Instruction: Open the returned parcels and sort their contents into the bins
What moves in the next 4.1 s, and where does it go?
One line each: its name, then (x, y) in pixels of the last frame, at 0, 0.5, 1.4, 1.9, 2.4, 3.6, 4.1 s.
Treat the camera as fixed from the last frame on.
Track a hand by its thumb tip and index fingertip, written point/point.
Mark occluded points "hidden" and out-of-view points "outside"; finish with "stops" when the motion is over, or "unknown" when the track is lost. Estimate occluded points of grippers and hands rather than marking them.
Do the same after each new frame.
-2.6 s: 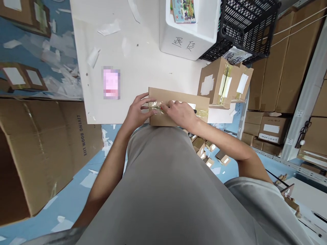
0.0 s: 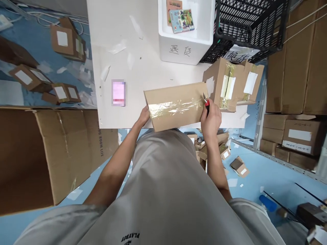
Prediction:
long taped cardboard parcel: (176, 106) (175, 107) (171, 105) (173, 107) (174, 108) (161, 105) (162, 105)
red and black utility knife: (207, 104) (202, 112) (156, 111) (160, 120) (213, 120) (194, 110) (194, 122)
left hand: (157, 104)/(157, 106) (154, 96)/(154, 88) (153, 97)/(156, 92) (154, 98)/(157, 93) (151, 97)/(153, 90) (146, 100)/(137, 83) (148, 101)/(138, 85)
right hand: (207, 108)/(208, 98) (195, 115)/(199, 102) (153, 121)/(158, 106) (157, 130)/(160, 120) (202, 119)/(202, 115) (197, 110)/(195, 106) (198, 125)/(197, 120)

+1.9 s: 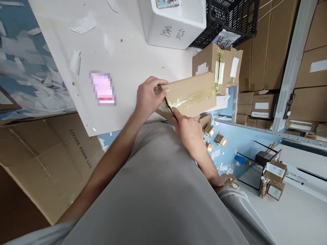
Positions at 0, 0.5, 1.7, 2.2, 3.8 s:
long taped cardboard parcel: (187, 97) (190, 98) (170, 97) (171, 97) (180, 92)
red and black utility knife: (172, 112) (221, 103) (198, 98) (199, 108) (202, 109)
left hand: (166, 90)/(168, 84) (168, 89)/(166, 82) (158, 93)/(147, 75) (161, 94)/(147, 77) (134, 87)/(139, 95)
right hand: (176, 122)/(174, 112) (217, 104)/(210, 101) (206, 96)/(199, 93) (207, 111)/(203, 106) (207, 85)/(207, 77)

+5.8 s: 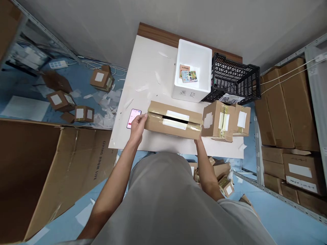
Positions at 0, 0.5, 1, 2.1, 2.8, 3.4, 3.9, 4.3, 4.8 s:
long taped cardboard parcel: (174, 120) (175, 120) (173, 123) (171, 122) (168, 123) (165, 123) (168, 120) stops
green and pink product box: hidden (164, 125) (164, 125) (158, 122) (158, 121) (164, 122) (174, 113) (179, 111) (193, 115)
left hand: (147, 113)/(146, 117) (151, 122)/(147, 126) (153, 137)/(142, 125) (148, 120)/(152, 111) (147, 122)/(151, 116) (147, 123)/(151, 118) (166, 110)/(176, 107) (184, 112)/(182, 107) (206, 120)/(194, 112)
right hand: (194, 123)/(190, 127) (200, 120)/(199, 117) unknown

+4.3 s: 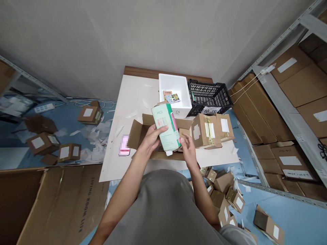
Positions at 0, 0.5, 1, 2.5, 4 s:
green and pink product box: (167, 127) (179, 129) (190, 132) (192, 134) (207, 101)
left hand: (169, 127)/(168, 124) (190, 131)/(180, 126) (195, 128)/(190, 125) (198, 133)/(187, 123) (210, 111)/(202, 104)
right hand: (181, 138)/(180, 133) (179, 145)/(182, 136) (201, 144)/(195, 138) (196, 150)/(201, 139) (214, 107)/(209, 105)

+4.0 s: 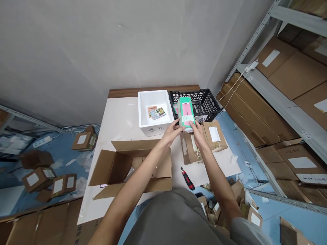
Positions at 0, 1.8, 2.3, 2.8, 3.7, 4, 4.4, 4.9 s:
long taped cardboard parcel: (137, 169) (137, 169) (142, 165) (146, 176) outside outside (270, 242) (270, 242)
left hand: (186, 127)/(180, 119) (98, 151)/(98, 153) unknown
right hand: (189, 122)/(187, 119) (177, 159)/(178, 153) (162, 174)/(174, 154) (161, 193)/(172, 176) outside outside outside (213, 172)/(215, 163)

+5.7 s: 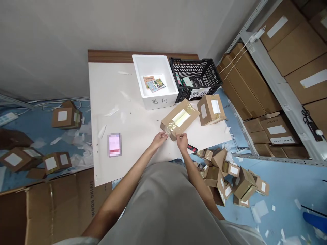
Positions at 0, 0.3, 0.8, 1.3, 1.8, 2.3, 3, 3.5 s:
medium cardboard parcel with yellow tape: (180, 119) (173, 121) (169, 122) (158, 131) (158, 137) (157, 135) (158, 133) (157, 140)
left hand: (170, 135)/(168, 133) (164, 136)/(161, 135) (157, 138)/(156, 138) (149, 149)/(142, 148) (137, 142)/(136, 143) (137, 151)/(139, 151) (145, 154)/(145, 154) (136, 148)/(136, 146)
right hand: (177, 133)/(180, 136) (174, 132)/(175, 135) (187, 123)/(188, 120) (177, 138)/(178, 135) (180, 132)/(179, 128) (183, 135)/(181, 134) (180, 140)/(178, 139) (178, 140)/(176, 137)

